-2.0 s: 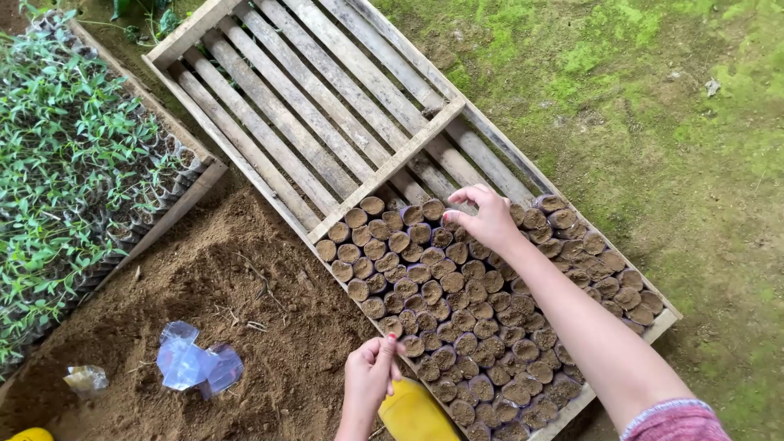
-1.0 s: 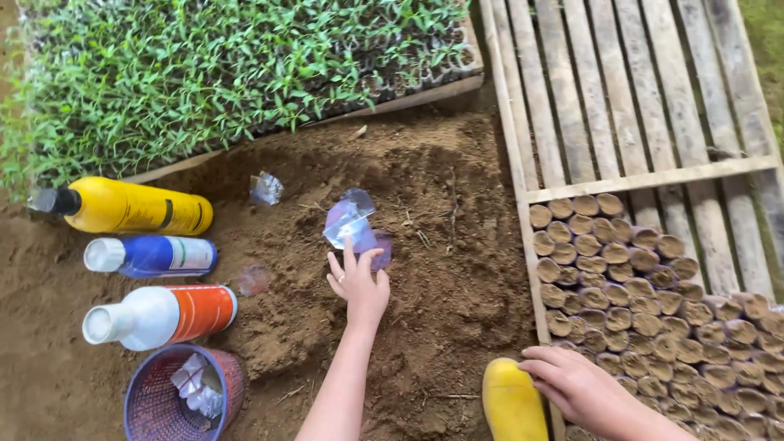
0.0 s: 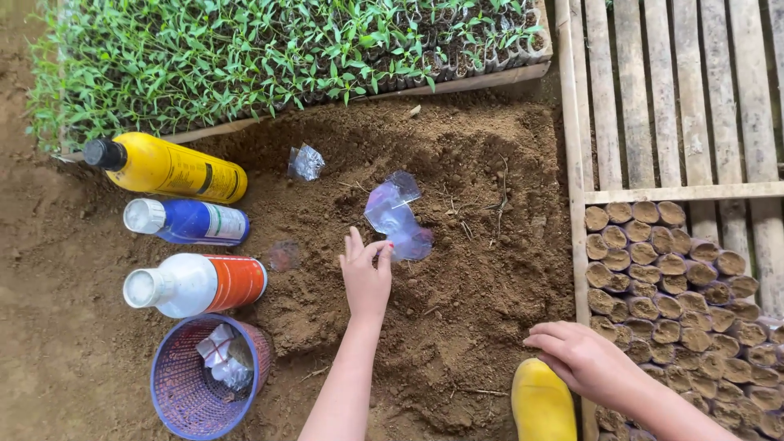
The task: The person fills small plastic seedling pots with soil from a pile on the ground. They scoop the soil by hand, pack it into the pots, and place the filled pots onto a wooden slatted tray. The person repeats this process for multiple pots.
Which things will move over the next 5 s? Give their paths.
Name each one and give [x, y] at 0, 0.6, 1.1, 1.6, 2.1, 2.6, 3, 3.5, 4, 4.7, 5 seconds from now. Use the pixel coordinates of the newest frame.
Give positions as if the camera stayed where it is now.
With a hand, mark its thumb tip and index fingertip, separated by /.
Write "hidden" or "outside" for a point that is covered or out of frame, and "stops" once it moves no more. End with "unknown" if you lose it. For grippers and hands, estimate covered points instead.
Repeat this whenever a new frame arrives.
small clear plastic seedling pot: [383, 251] [500, 319] [534, 301] [551, 311] [551, 309] [550, 308] [553, 319] [560, 330] [547, 324] [537, 320] [533, 308]
small clear plastic seedling sleeve: hidden [494, 326] [423, 261] [453, 233] stops
left hand: [391, 247]/[393, 247] [508, 304]/[496, 313] [417, 242]/[414, 253] [553, 326]/[537, 293] [548, 317]/[548, 315] [546, 320]/[546, 305] [550, 325]/[554, 327] [551, 325]/[555, 326] [556, 327]/[545, 330] [539, 317]/[529, 323] [523, 311]/[518, 313]
right hand: [539, 356]/[528, 343] [501, 311]/[498, 277] [542, 292]/[536, 287] [557, 307]/[554, 300] [575, 289]/[557, 299] [552, 311]/[549, 302] [557, 309]/[547, 293] [561, 306]/[554, 289] [557, 310]/[553, 295] [550, 319]/[552, 325] [552, 309]/[557, 310]

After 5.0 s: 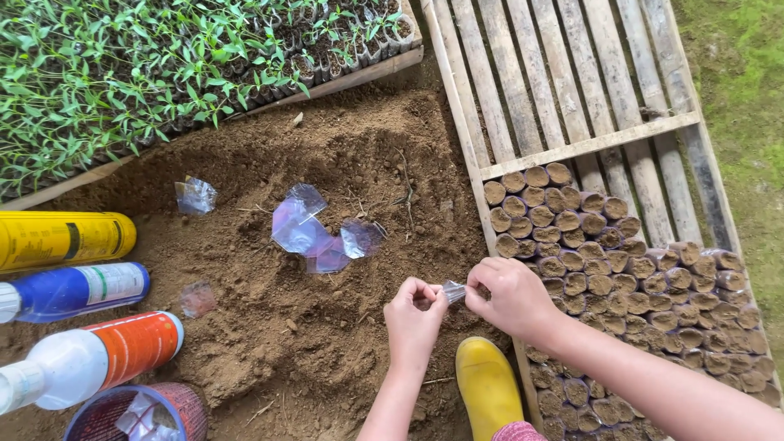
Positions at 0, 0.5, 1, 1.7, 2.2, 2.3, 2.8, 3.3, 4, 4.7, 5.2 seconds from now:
small clear plastic seedling pot: [452, 293] [418, 291] [402, 314] [431, 312] [429, 312] [426, 306] [430, 297] [431, 291] [438, 295] [438, 304] [434, 308]
left hand: [442, 299]/[436, 303] [403, 300]/[414, 301] [402, 321]/[405, 315] [430, 324]/[430, 307] [422, 315]/[426, 304] [420, 314]/[424, 301] [435, 312]/[430, 289] [424, 308]/[423, 288] [438, 309]/[438, 287] [438, 311]/[441, 290] [452, 315]/[443, 298]
right hand: [471, 289]/[475, 289] [430, 287]/[437, 287] [445, 319]/[439, 293] [448, 305]/[438, 293] [438, 306]/[429, 294] [438, 305]/[427, 293] [441, 295]/[438, 280] [455, 279]/[443, 278] [443, 298]/[445, 286] [456, 294]/[446, 286] [448, 302]/[440, 303]

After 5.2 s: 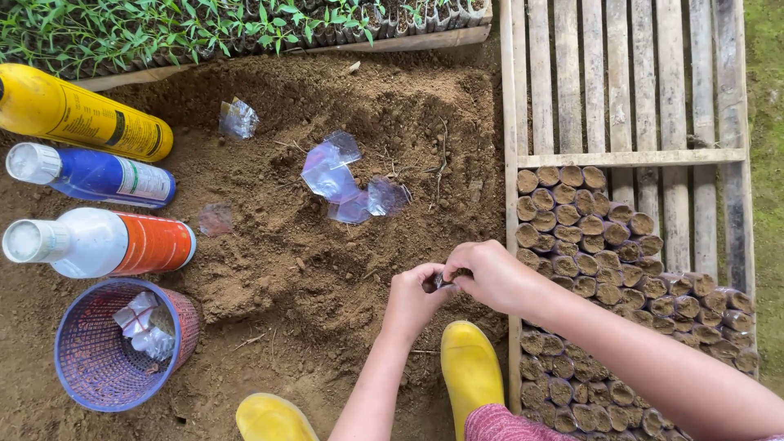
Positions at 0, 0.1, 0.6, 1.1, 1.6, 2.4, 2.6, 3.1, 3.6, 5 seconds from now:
small clear plastic seedling pot: [440, 282] [441, 283] [444, 276] [444, 273] [445, 270] [440, 274] [449, 270] [473, 275] [466, 280] [448, 280]
left hand: [455, 293]/[451, 275] [457, 293]/[452, 278] [457, 289]/[449, 271] [444, 284]/[446, 268] [439, 285]/[442, 274] [432, 292]/[429, 269] [430, 295]/[429, 271] [439, 299]/[451, 245] [448, 305]/[453, 264] [463, 298]/[458, 267]
right hand: [456, 279]/[447, 278] [453, 281]/[446, 279] [466, 273]/[450, 267] [462, 286]/[466, 281] [466, 257]/[451, 252] [458, 283]/[444, 269] [452, 280]/[445, 272] [466, 259]/[457, 289] [456, 253]/[453, 307] [464, 273]/[461, 273]

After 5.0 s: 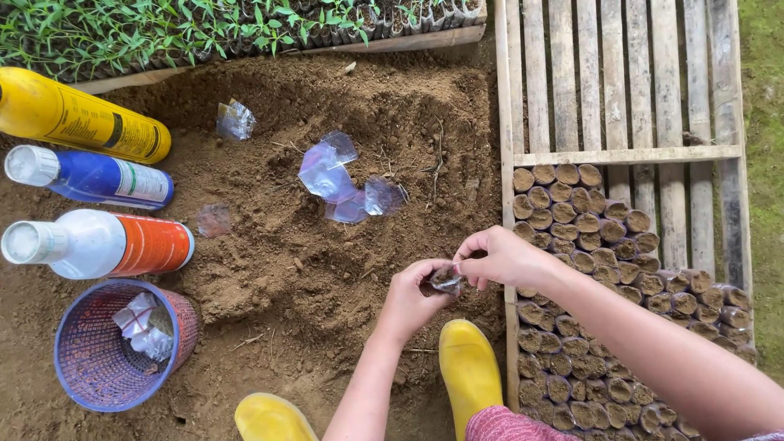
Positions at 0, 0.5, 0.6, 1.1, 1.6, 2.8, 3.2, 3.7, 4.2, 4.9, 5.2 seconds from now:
small clear plastic seedling pot: [445, 278] [441, 287] [440, 286] [437, 274] [428, 263] [435, 269] [434, 272] [440, 276] [436, 282] stops
left hand: [459, 296]/[455, 265] [444, 287]/[445, 276] [443, 287]/[445, 276] [446, 285]/[443, 266] [437, 276]/[427, 252] [448, 276]/[446, 251] [450, 274]/[448, 256] [458, 286]/[450, 274] [449, 288]/[449, 281] [456, 294]/[449, 287] [458, 289]/[451, 280]
right hand: [460, 271]/[457, 271] [445, 275]/[435, 282] [445, 280]/[437, 285] [447, 277]/[445, 261] [461, 237]/[453, 234] [455, 260]/[455, 264] [452, 262]/[441, 259] [445, 262]/[435, 266] [453, 275]/[443, 286] [459, 276]/[450, 288] [454, 282]/[442, 285]

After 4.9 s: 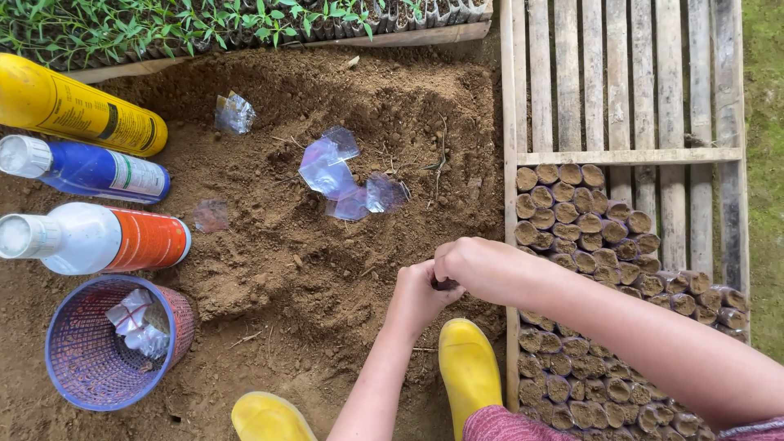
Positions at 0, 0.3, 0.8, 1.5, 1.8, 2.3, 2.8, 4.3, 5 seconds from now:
small clear plastic seedling pot: [443, 283] [443, 281] [443, 272] [446, 269] [443, 269] [441, 266] [425, 264] [436, 275] [441, 268]
left hand: [458, 292]/[451, 285] [459, 287]/[452, 278] [454, 283]/[453, 262] [446, 283]/[456, 258] [454, 269]/[453, 256] [447, 275]/[447, 255] [438, 268]/[439, 249] [445, 272]/[446, 252] [439, 269]/[440, 238]
right hand: [461, 274]/[452, 286] [457, 280]/[444, 283] [467, 275]/[463, 268] [468, 266]/[469, 258] [458, 280]/[461, 273] [453, 283]/[452, 279] [458, 228]/[449, 223] [444, 266]/[433, 268] [450, 275]/[437, 258]

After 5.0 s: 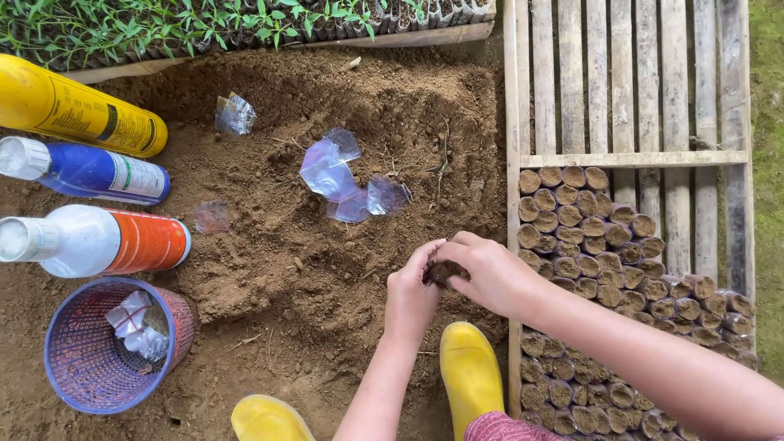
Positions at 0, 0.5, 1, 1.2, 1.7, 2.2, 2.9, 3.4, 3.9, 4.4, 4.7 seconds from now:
small clear plastic seedling pot: [442, 272] [436, 268] [433, 271] [439, 269] [439, 266] [437, 271] [438, 272] [422, 269] [431, 269] stops
left hand: [440, 273]/[442, 242] [452, 276]/[445, 250] [452, 279]/[446, 258] [451, 281]/[447, 254] [448, 280]/[446, 253] [451, 283]/[451, 256] [443, 286]/[446, 257] [426, 286]/[429, 256] [443, 284]/[437, 257] [449, 281]/[440, 254] [448, 280]/[438, 250]
right hand: [452, 279]/[438, 262] [450, 256]/[443, 249] [456, 260]/[437, 240] [455, 268]/[447, 262] [463, 263]/[449, 256] [456, 272]/[445, 265] [448, 268]/[445, 264] [464, 237]/[453, 230] [459, 278]/[455, 272] [443, 264]/[430, 257] [450, 254]/[434, 256]

